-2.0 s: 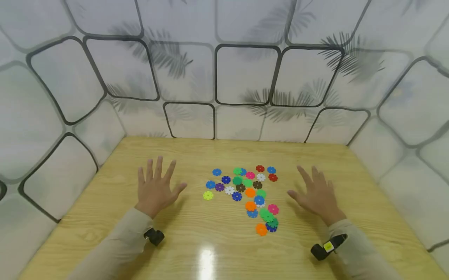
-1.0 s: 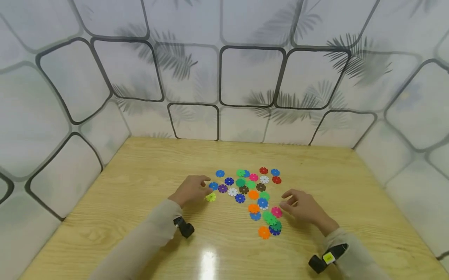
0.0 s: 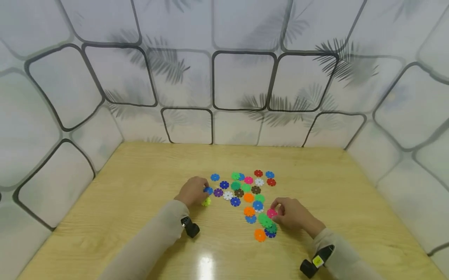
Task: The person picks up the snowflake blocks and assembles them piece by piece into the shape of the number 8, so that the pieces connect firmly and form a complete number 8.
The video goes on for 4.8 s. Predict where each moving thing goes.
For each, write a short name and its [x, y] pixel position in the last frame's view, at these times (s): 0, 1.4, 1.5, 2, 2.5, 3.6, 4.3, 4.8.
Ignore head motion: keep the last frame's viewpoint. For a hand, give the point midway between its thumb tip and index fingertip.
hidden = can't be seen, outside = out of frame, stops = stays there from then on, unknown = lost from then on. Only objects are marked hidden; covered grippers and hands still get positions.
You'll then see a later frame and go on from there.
blue snowflake block: [208, 191] [222, 175] [223, 175] [226, 177] [229, 177] [232, 177] stops
pink snowflake block: [272, 213] [260, 184] [259, 184] [252, 181] [244, 180] stops
left hand: [209, 190] [222, 174] [223, 174] [226, 175] [228, 174] [232, 175] stops
right hand: [272, 213] [259, 184] [257, 183] [249, 181] [243, 179] [240, 177] stops

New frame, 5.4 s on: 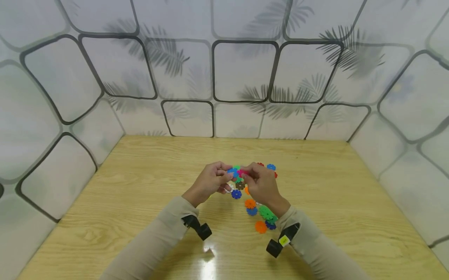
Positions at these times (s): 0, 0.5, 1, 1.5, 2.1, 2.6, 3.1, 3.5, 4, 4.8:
blue snowflake block: [234, 173] [234, 174] [225, 174] [222, 175] [223, 175] [223, 176] stops
pink snowflake block: [242, 173] [242, 174] [234, 175] stops
light green snowflake block: [268, 215] [268, 215] [268, 215] [268, 215] [267, 212] [266, 209] [259, 187] [250, 179] [246, 178] [244, 179]
left hand: [233, 172] [234, 174] [226, 172] [224, 174] [224, 174] [224, 175] stops
right hand: [241, 174] [241, 175] [249, 188] [263, 204] [268, 212] [269, 207] [258, 186] [250, 179] [246, 177] [243, 177]

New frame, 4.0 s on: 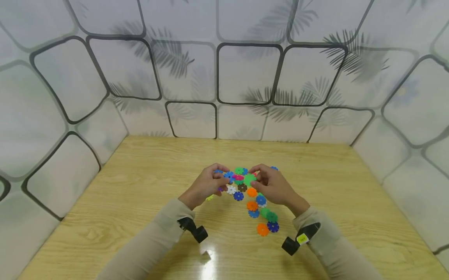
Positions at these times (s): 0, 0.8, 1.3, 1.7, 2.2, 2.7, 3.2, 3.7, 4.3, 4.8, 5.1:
blue snowflake block: [229, 177] [229, 178] [229, 181] [229, 182] [230, 181] [229, 177] [230, 180] [226, 172] [223, 170] [219, 167] [216, 166]
pink snowflake block: [238, 177] [237, 179] [237, 185] [237, 185] [238, 184] [238, 178] [237, 182] [235, 172] [230, 165] [226, 162] [221, 160]
light green snowflake block: [249, 180] [247, 180] [246, 183] [246, 184] [246, 182] [244, 178] [244, 179] [243, 170] [236, 159] [233, 157] [227, 154]
left hand: [230, 176] [230, 178] [230, 182] [230, 183] [231, 181] [231, 175] [231, 180] [228, 170] [223, 168] [226, 167] [223, 164]
right hand: [249, 178] [246, 178] [244, 183] [243, 184] [244, 181] [247, 176] [247, 180] [250, 174] [263, 206] [264, 209] [267, 212]

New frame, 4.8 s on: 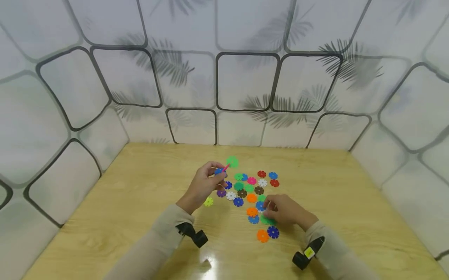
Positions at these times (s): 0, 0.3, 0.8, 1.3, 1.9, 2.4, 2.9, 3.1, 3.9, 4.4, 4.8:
pink snowflake block: [226, 167] [220, 165] [222, 167] [227, 174] [229, 176] [228, 178] [226, 176] [225, 176] [224, 178] [219, 175] [220, 176]
light green snowflake block: [232, 162] [227, 159] [230, 162] [238, 173] [240, 177] [239, 179] [236, 179] [235, 177] [228, 170] [228, 172] [231, 174]
dark green snowflake block: [272, 221] [271, 216] [262, 186] [252, 172] [247, 175] [247, 177] [244, 175] [243, 174] [233, 164] [234, 168] [236, 170]
blue snowflake block: [260, 205] [260, 205] [260, 205] [260, 205] [260, 205] [260, 205] [260, 205] [260, 205] [260, 205] [262, 202] [255, 183]
left hand: [226, 171] [223, 168] [225, 169] [231, 176] [233, 179] [232, 181] [231, 179] [230, 177] [226, 169] [230, 171] [230, 175]
right hand: [264, 213] [267, 216] [259, 185] [251, 170] [247, 173] [245, 176] [246, 171] [250, 169] [254, 200] [257, 203] [254, 183]

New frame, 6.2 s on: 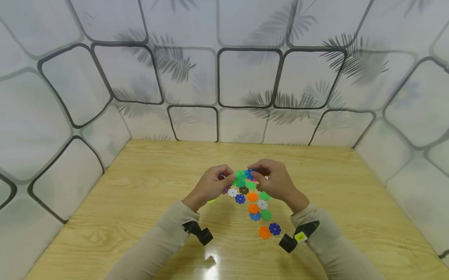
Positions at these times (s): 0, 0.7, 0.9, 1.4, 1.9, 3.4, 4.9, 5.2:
light green snowflake block: [234, 180] [231, 178] [231, 177] [229, 176] [228, 171] hidden hidden hidden
dark green snowflake block: [241, 177] [240, 179] [240, 178] [234, 172] [232, 167] [230, 162] [232, 170] [232, 171]
blue snowflake block: [250, 173] [247, 175] [248, 174] [244, 161] [239, 152] [234, 156] [241, 167] [242, 170]
light green snowflake block: [265, 196] [265, 196] [265, 196] [265, 196] hidden [273, 197] [249, 163] [249, 166]
left hand: [236, 178] [235, 180] [236, 179] [231, 170] [228, 164] [232, 164] [239, 170] [239, 173]
right hand: [249, 171] [247, 172] [248, 171] [254, 168] [257, 191] [271, 196] [247, 161] [249, 165]

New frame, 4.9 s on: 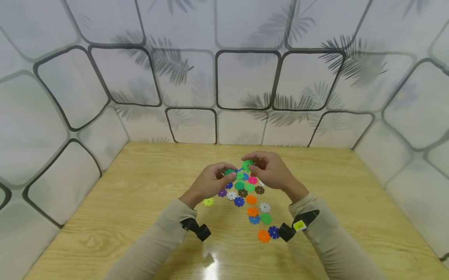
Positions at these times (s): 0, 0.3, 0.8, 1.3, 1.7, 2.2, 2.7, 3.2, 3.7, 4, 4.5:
light green snowflake block: hidden hidden hidden hidden hidden hidden [226, 170] [224, 166] [221, 168] [219, 169] [217, 171]
dark green snowflake block: [230, 173] [230, 174] [230, 177] [229, 176] [230, 177] [230, 170] [229, 162] [226, 158] [226, 155] [224, 155] [220, 163]
blue snowflake block: [239, 170] [239, 173] [240, 176] [239, 175] [241, 176] [238, 167] [232, 154] [229, 149] [227, 146] [225, 146] [221, 152]
light green snowflake block: [248, 166] [247, 169] [248, 173] [247, 171] [247, 172] [245, 161] [236, 146] [232, 141] [229, 138] [227, 138] [225, 143]
white snowflake block: [265, 208] [265, 208] [265, 208] [265, 208] [265, 208] [265, 208] [265, 208] [265, 208] [265, 206] [266, 206] [262, 188]
brown snowflake block: [260, 190] [260, 190] [260, 190] [260, 190] [260, 190] [260, 190] [260, 190] [261, 191] [263, 194] [265, 195] [267, 198]
left hand: [237, 173] [238, 175] [238, 178] [238, 176] [240, 176] [236, 168] [230, 158] [230, 157] [227, 153] stops
right hand: [246, 163] [247, 168] [249, 171] [247, 170] [248, 171] [249, 159] [254, 190] [257, 197] [262, 206] [263, 206] [258, 186]

